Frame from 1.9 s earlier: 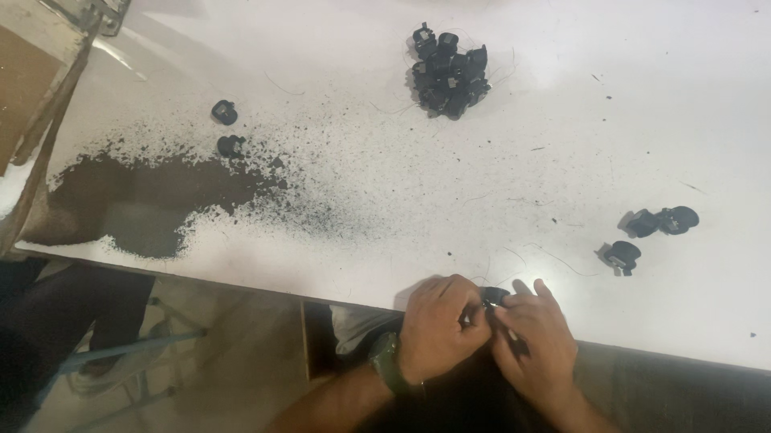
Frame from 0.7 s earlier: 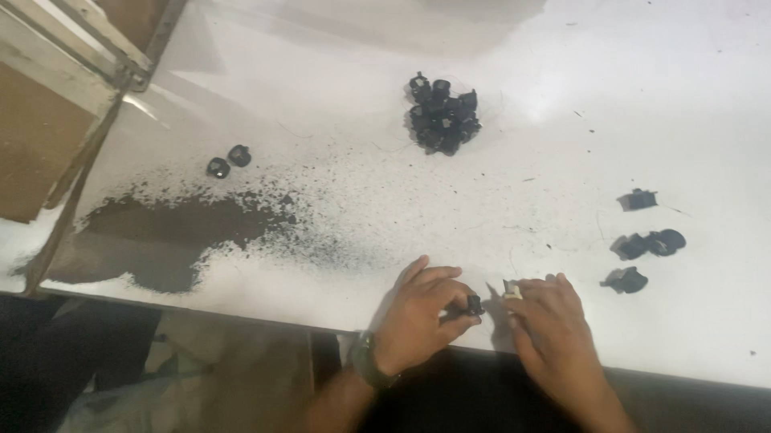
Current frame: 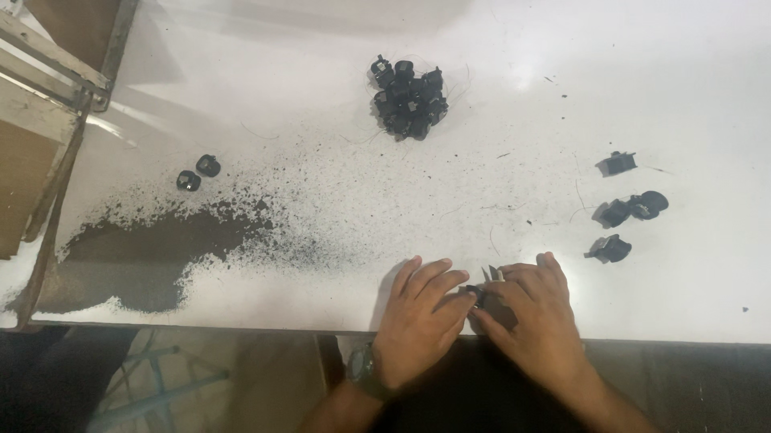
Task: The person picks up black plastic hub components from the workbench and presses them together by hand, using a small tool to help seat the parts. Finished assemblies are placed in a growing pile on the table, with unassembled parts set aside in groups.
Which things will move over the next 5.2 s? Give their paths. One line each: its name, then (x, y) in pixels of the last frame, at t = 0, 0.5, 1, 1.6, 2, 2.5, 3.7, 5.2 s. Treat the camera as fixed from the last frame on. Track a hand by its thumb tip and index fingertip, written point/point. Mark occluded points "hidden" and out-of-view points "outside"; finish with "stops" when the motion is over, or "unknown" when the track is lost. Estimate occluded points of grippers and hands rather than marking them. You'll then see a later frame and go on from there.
small snips with cream handle: (494, 275) (512, 297) (505, 327) (503, 332) (501, 330) (510, 334) (513, 274) (483, 286)
left hand: (464, 316)/(471, 296) (470, 315)/(467, 301) (467, 321)/(464, 310) (467, 319)/(463, 311) (471, 324)/(470, 318) (469, 312)/(466, 308) (466, 310)/(458, 283) (449, 319)/(445, 309)
right hand: (478, 315)/(490, 286) (503, 317)/(508, 302) (496, 329)/(497, 317) (491, 332)/(490, 317) (491, 331)/(491, 316) (498, 329)/(500, 318) (505, 313)/(504, 291) (472, 327)/(479, 299)

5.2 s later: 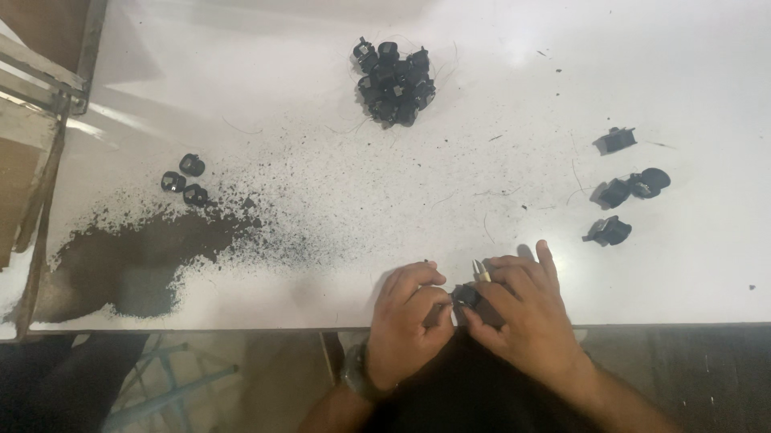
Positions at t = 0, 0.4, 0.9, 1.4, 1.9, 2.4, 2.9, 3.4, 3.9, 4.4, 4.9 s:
small snips with cream handle: (482, 273) (480, 272) (485, 267) (495, 304) (494, 323) (494, 322) (495, 324) (498, 326) (505, 322) (639, 181) hidden
black plastic hub: (466, 296) (470, 296) (455, 300) (450, 304) (452, 301) (452, 297) (455, 296) (453, 294) (460, 294) (620, 190) (619, 199)
left hand: (448, 308)/(443, 299) (457, 305)/(457, 294) (446, 300)/(442, 282) (463, 299)/(459, 283) (460, 306)/(454, 302) (463, 298)/(458, 294) (462, 302)/(458, 298) (465, 304)/(460, 299) (472, 302)/(468, 295) (353, 256)/(348, 250) (257, 176)/(258, 166)
right hand: (472, 314)/(478, 286) (472, 317)/(475, 286) (477, 313)/(481, 278) (492, 323)/(493, 310) (486, 321)/(492, 310) (486, 320)/(492, 307) (487, 320)/(491, 308) (490, 319)/(494, 308) (499, 316)/(502, 302) (604, 192)/(611, 176) (451, 293)/(442, 267)

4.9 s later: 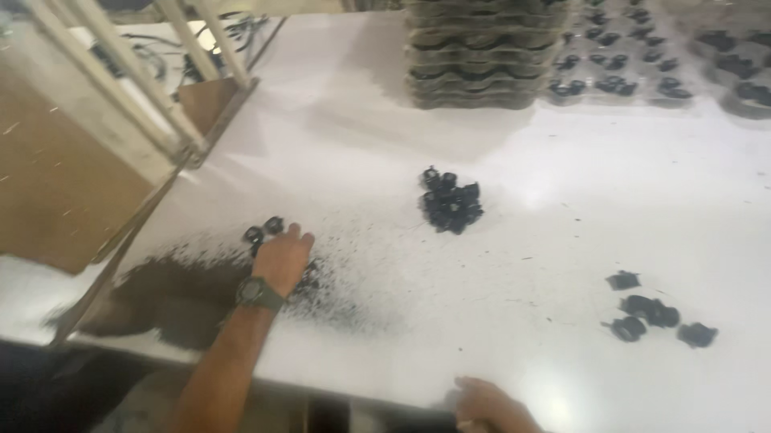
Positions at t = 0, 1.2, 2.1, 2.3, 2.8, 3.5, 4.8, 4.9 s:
small snips with cream handle: hidden (519, 374) outside outside outside (531, 393) (527, 405) outside
left hand: (309, 248)/(311, 240) (476, 410)/(477, 392) (486, 416)/(485, 406) (491, 416)/(490, 405) (486, 411)/(484, 405) (485, 399)/(476, 371) (482, 407)/(473, 402) (486, 408)/(478, 405)
right hand: (459, 404)/(453, 375) (496, 419)/(511, 388) outside/(511, 417) (503, 432)/(511, 418) outside/(510, 432) (520, 415)/(519, 397) (511, 429)/(515, 404) outside/(518, 419)

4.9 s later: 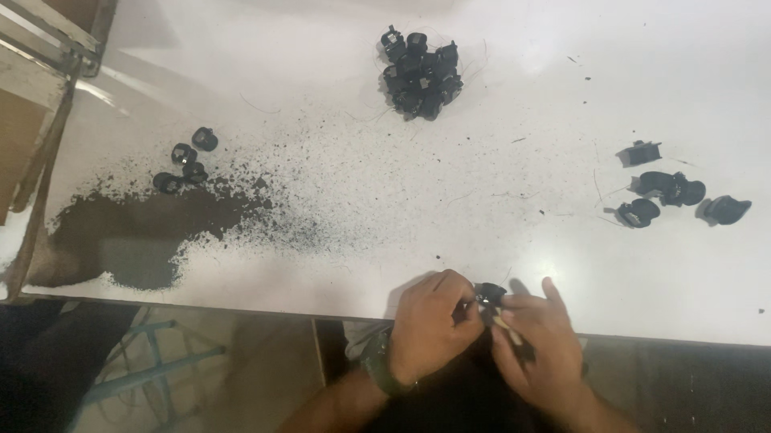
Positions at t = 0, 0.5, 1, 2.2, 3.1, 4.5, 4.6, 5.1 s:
small snips with cream handle: (507, 328) (514, 330) (657, 232) (564, 257) (499, 261) (513, 317) (508, 322) (506, 326)
black plastic hub: (489, 295) (491, 294) (634, 205) (625, 206) stops
black plastic hub: (205, 140) (205, 140) (205, 140) (452, 209) (462, 209) stops
black plastic hub: (183, 154) (183, 154) (189, 152) (433, 193) stops
black plastic hub: (195, 173) (195, 173) (199, 172) (422, 220) (434, 215) stops
black plastic hub: (166, 183) (166, 183) hidden (431, 252) (474, 290) (486, 292) stops
left hand: (473, 302)/(464, 301) (486, 309)/(475, 307) (260, 176)/(194, 131) (419, 269)/(426, 237) (457, 299)/(460, 276) (477, 306)/(474, 294) (477, 306)/(475, 294) (476, 314)/(480, 301)
right hand: (497, 323)/(505, 309) (503, 323)/(509, 310) (634, 240)/(654, 228) (565, 267)/(568, 252) (496, 303)/(494, 270) (506, 318)/(514, 304) (501, 321)/(508, 307) (495, 320)/(501, 308)

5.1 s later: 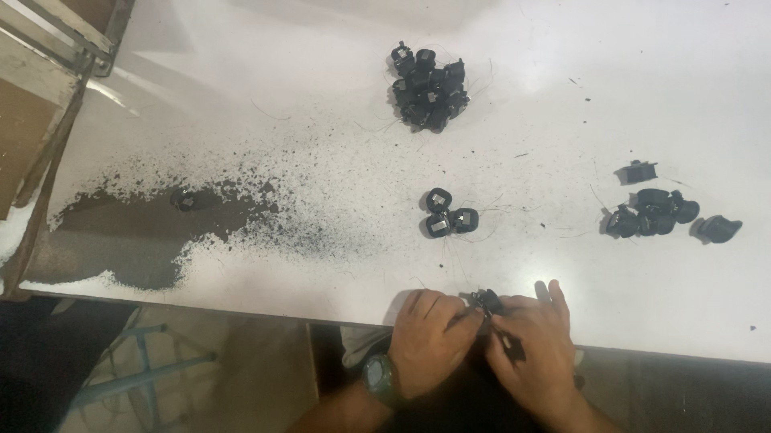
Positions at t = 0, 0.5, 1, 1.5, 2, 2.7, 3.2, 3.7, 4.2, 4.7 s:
small snips with cream handle: (504, 337) (504, 341) (504, 340) (508, 338) (504, 333) (503, 335) (502, 337) (491, 340) (501, 337) (517, 272)
left hand: (475, 324)/(479, 312) (476, 316)/(472, 308) (474, 314)/(474, 305) (468, 317)/(464, 306) (472, 324)/(474, 312) (473, 325)/(476, 312) (476, 318)/(476, 308) (473, 313)/(470, 306) (471, 316)/(473, 304) (470, 303)/(464, 283)
right hand: (492, 331)/(500, 319) (496, 336)/(502, 325) (495, 333)/(497, 323) (500, 333)/(507, 324) (494, 332)/(500, 317) (493, 333)/(499, 319) (492, 336)/(497, 321) (492, 340)/(497, 333) (495, 331)/(496, 321) (501, 316)/(506, 286)

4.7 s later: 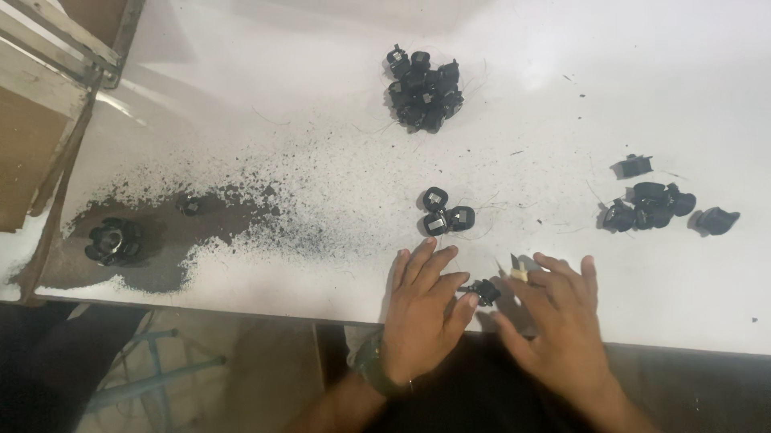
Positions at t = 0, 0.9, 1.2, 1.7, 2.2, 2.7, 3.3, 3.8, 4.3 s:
small snips with cream handle: (518, 269) (501, 282) (513, 282) (509, 339) (572, 282) (511, 277) (516, 329) (510, 333) (509, 334)
black plastic hub: (460, 218) (460, 218) (460, 218) (460, 218) (461, 217) (489, 295) stops
black plastic hub: (484, 292) (486, 302) (485, 301) (494, 304) (561, 248) stops
left hand: (471, 301)/(465, 281) (468, 303)/(465, 295) (468, 308)/(460, 305) (479, 317)/(470, 311) (465, 228)/(449, 204) (473, 307)/(478, 291) (481, 322)/(477, 300) (481, 320)/(481, 310) (481, 310)/(478, 305)
right hand: (503, 313)/(507, 283) (487, 323)/(494, 291) (497, 322)/(503, 298) (498, 333)/(504, 321) (565, 293)/(573, 286) (496, 320)/(501, 285) (508, 331)/(513, 318) (502, 330)/(507, 316) (501, 331)/(506, 320)

